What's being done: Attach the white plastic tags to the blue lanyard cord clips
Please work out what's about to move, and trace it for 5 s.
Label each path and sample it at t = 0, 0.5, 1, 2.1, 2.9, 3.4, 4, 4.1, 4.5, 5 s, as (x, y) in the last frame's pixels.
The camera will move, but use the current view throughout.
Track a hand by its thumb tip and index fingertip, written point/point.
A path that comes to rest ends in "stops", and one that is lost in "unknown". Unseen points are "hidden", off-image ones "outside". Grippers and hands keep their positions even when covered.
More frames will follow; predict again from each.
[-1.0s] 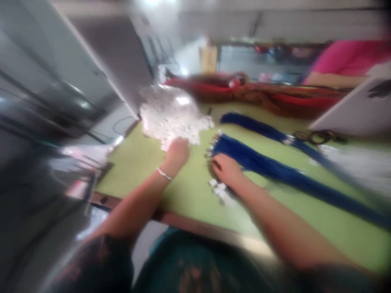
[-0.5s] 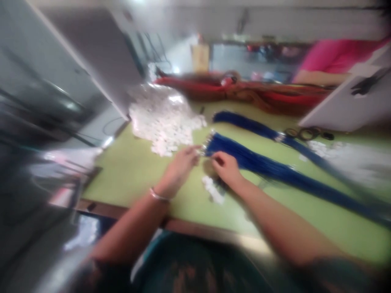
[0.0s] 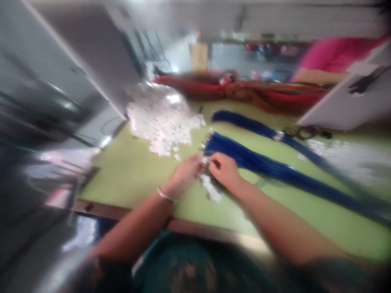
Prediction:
white plastic tag: (203, 160) (205, 163) (209, 175) (204, 175) (204, 175) hidden hidden hidden hidden hidden
white plastic tag: hidden hidden hidden (204, 161) (207, 166) (214, 180) (212, 194) (206, 183) stops
left hand: (204, 157)/(203, 163) (206, 160)/(204, 164) (210, 169)/(210, 173) (203, 161)/(204, 161) (206, 166)/(206, 166) (214, 181)/(214, 182) (210, 184)/(211, 187) (190, 161)/(192, 164) (179, 150)/(182, 151) (204, 156)/(203, 154)
right hand: (212, 163)/(211, 165) (214, 165)/(211, 168) (219, 157)/(217, 158) (212, 163)/(210, 165) (213, 168)/(214, 173) (210, 157)/(208, 155) stops

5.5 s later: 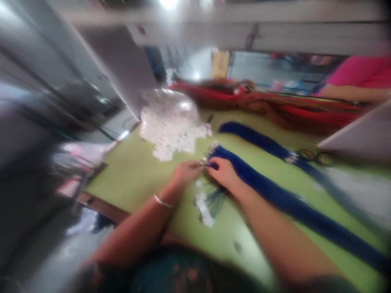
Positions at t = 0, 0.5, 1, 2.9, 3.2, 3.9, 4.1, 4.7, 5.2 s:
left hand: (203, 169)/(203, 167) (205, 168)/(205, 165) (205, 170)/(202, 168) (207, 161)/(209, 157) (206, 161)/(208, 163) (205, 160)/(204, 165) (204, 161)/(203, 165) (207, 163)/(205, 165) (207, 171)/(205, 174)

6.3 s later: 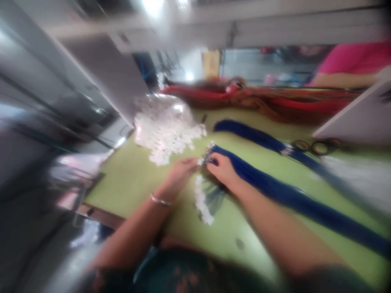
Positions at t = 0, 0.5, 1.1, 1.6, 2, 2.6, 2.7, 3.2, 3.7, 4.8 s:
white plastic tag: (200, 162) (202, 164) (202, 163) (202, 164) (203, 162) (203, 163) (203, 165) (203, 176) (200, 180) (200, 180)
white plastic tag: hidden hidden hidden hidden hidden hidden hidden hidden (192, 150) (204, 164)
left hand: (200, 162)/(200, 161) (202, 165)/(201, 164) (202, 166)/(199, 165) (201, 166)/(200, 164) (201, 166)/(201, 164) (202, 166)/(201, 165) (202, 167)/(201, 166) (201, 172)/(202, 176) (192, 150)/(193, 148) (203, 166)/(202, 163)
right hand: (209, 164)/(206, 163) (207, 165)/(208, 167) (207, 168)/(207, 170) (208, 170)/(208, 172) (206, 169)/(206, 171) (207, 167)/(206, 170) (206, 168)/(206, 170) (208, 161)/(206, 161) (207, 162)/(206, 163) (207, 168)/(209, 168)

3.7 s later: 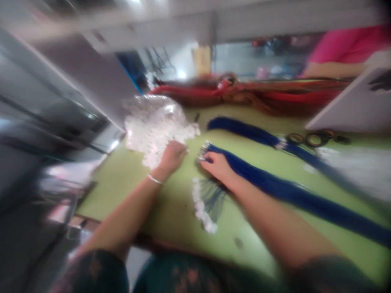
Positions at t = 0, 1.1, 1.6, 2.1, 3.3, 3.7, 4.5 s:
white plastic tag: (186, 151) (199, 165) (199, 165) (196, 177) hidden hidden hidden
white plastic tag: hidden hidden hidden (176, 152) (197, 166) stops
left hand: (185, 151)/(187, 149) (198, 167)/(197, 164) (199, 167)/(197, 166) (180, 156)/(181, 157) (197, 164)/(196, 168) (198, 163)/(196, 168) (199, 166)/(200, 165)

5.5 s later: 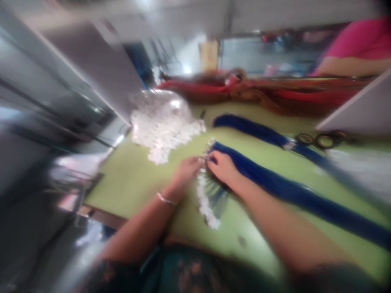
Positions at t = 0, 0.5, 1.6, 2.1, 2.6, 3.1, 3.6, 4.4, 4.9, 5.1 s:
white plastic tag: (203, 160) (206, 175) (201, 177) (201, 177) (201, 177) hidden hidden hidden hidden hidden
white plastic tag: hidden hidden hidden hidden (183, 163) (203, 162) (202, 163) (203, 164) (206, 187) (200, 179)
left hand: (204, 162)/(205, 160) (209, 180)/(210, 177) (165, 139)/(171, 140) (183, 165)/(186, 166) (186, 164)/(185, 160) (204, 158)/(201, 164) (204, 157)/(202, 165) (204, 163)/(204, 168) (205, 180)/(205, 183) (191, 155)/(188, 156)
right hand: (208, 162)/(207, 161) (209, 159)/(209, 159) (207, 162)/(205, 163) (206, 162)/(206, 163) (206, 165)/(207, 165) (208, 162)/(209, 163) (207, 165)/(208, 165) (208, 165)/(209, 169) (206, 165)/(205, 162) (207, 166)/(207, 165)

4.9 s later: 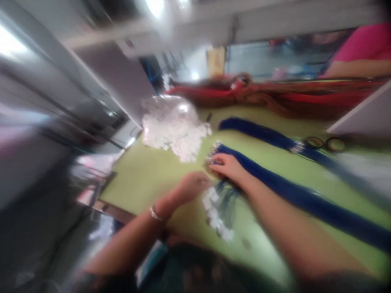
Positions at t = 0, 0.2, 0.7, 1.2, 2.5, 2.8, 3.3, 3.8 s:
white plastic tag: (210, 187) (205, 180) (205, 180) hidden hidden hidden hidden hidden
left hand: (210, 181)/(210, 183) (197, 156)/(194, 158) (195, 161)/(199, 160) (206, 166)/(206, 163) stops
right hand: (211, 167)/(210, 163) (212, 167)/(212, 166) (212, 167)/(210, 167) (212, 167)/(212, 168) (211, 166)/(211, 168) (212, 165)/(213, 167) (210, 167)/(213, 170) (214, 167)/(216, 170)

